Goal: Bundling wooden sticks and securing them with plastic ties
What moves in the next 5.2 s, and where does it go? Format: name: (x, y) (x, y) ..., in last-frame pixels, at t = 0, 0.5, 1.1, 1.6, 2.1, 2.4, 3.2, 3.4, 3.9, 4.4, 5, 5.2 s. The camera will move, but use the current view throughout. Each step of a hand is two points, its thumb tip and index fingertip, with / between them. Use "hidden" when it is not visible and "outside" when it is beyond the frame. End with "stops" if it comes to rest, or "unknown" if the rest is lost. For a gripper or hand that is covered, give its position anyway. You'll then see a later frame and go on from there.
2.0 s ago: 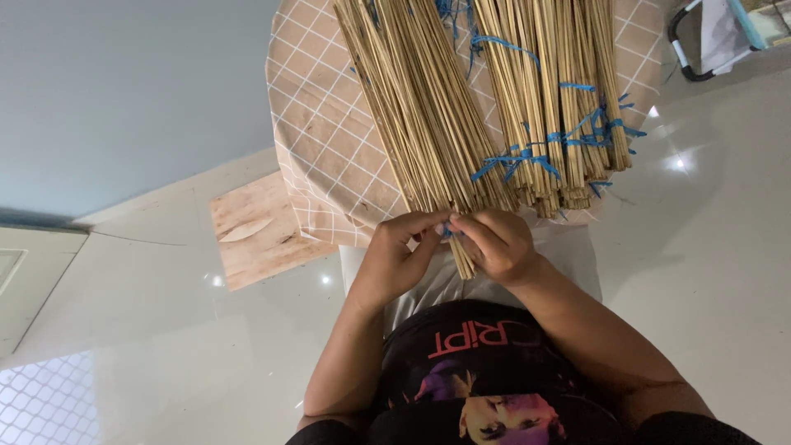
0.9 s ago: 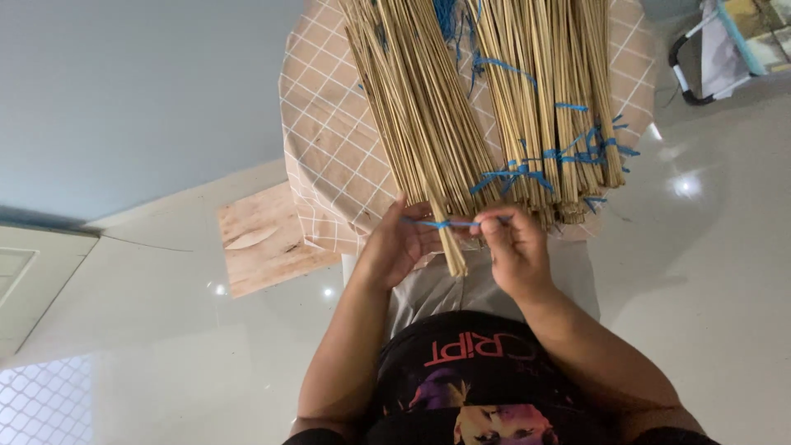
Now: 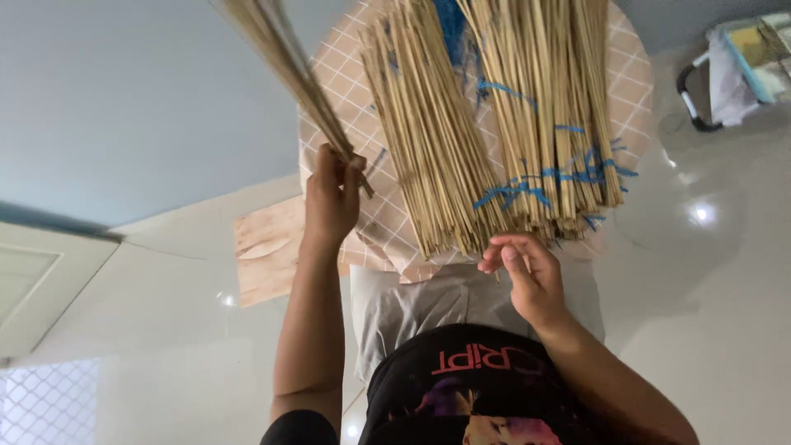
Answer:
stick bundle with blue tie: (303, 87) (472, 87) (583, 94) (571, 94) (571, 94) (571, 94) hidden hidden hidden hidden hidden hidden
bunch of loose wooden sticks: hidden hidden hidden (386, 143) (373, 140) (354, 140) (397, 100) (552, 107) (632, 110) (578, 82) (635, 71) (656, 74)
left hand: (364, 161)/(352, 162) (432, 216)/(427, 186) (414, 190)/(405, 186) (413, 195)/(398, 196) (378, 188)/(382, 201) (358, 189)/(367, 195) (415, 233)/(425, 245) (446, 252)/(449, 271) (400, 229)/(411, 250) (440, 259)/(446, 278) (463, 266)/(456, 270) (464, 266)/(460, 274)
right hand: (508, 252)/(493, 244) (545, 237)/(546, 211) (601, 190)/(608, 178) (603, 239)/(612, 210) (570, 256)/(574, 225) (559, 256)/(561, 226) (510, 205)/(491, 182) (455, 230)/(449, 251) (517, 204)/(499, 213) (462, 236)/(459, 251) (479, 230)/(463, 233) (482, 226)/(464, 224)

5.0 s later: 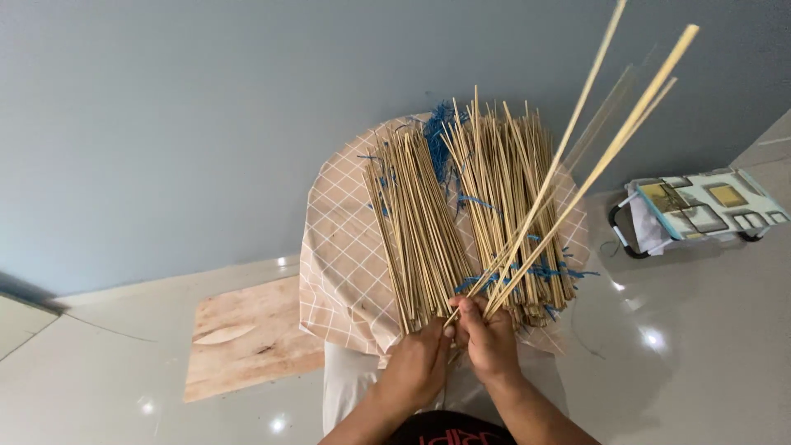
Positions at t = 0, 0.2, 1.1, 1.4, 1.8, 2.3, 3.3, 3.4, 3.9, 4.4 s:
bunch of loose wooden sticks: (569, 192) (582, 194) (623, 251) (593, 232) (477, 182) (198, 207) (277, 180) (275, 181) (287, 177) (270, 194)
left hand: (451, 331)/(444, 337) (452, 330)/(447, 339) (456, 336)/(449, 322) (323, 306)/(359, 280) (401, 320)/(388, 267) (311, 230)/(315, 253) (362, 240)/(368, 265) (359, 242)/(367, 265) (376, 263)/(379, 261) (344, 245)/(353, 257)
right hand: (463, 302)/(449, 306) (466, 299)/(449, 298) (505, 283)/(478, 282) (549, 237)/(514, 258) (404, 300)/(407, 311) (402, 305)/(409, 273) (401, 317)/(411, 327) (402, 305)/(410, 312) (371, 283)/(373, 281) (398, 320)/(408, 324)

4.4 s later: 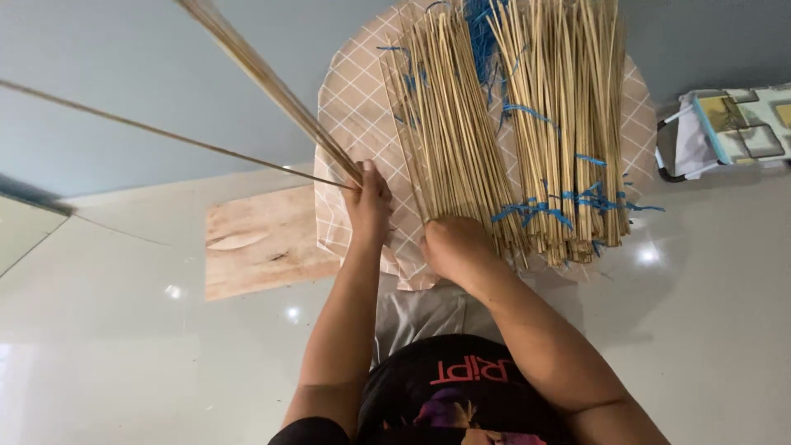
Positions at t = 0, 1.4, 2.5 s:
bunch of loose wooden sticks: (278, 93) (688, 46) (746, 137)
left hand: (370, 161)/(380, 176) (473, 237)/(451, 237) (420, 211)/(421, 204)
right hand: (428, 248)/(438, 252) (515, 156)/(485, 187) (583, 183)/(556, 208)

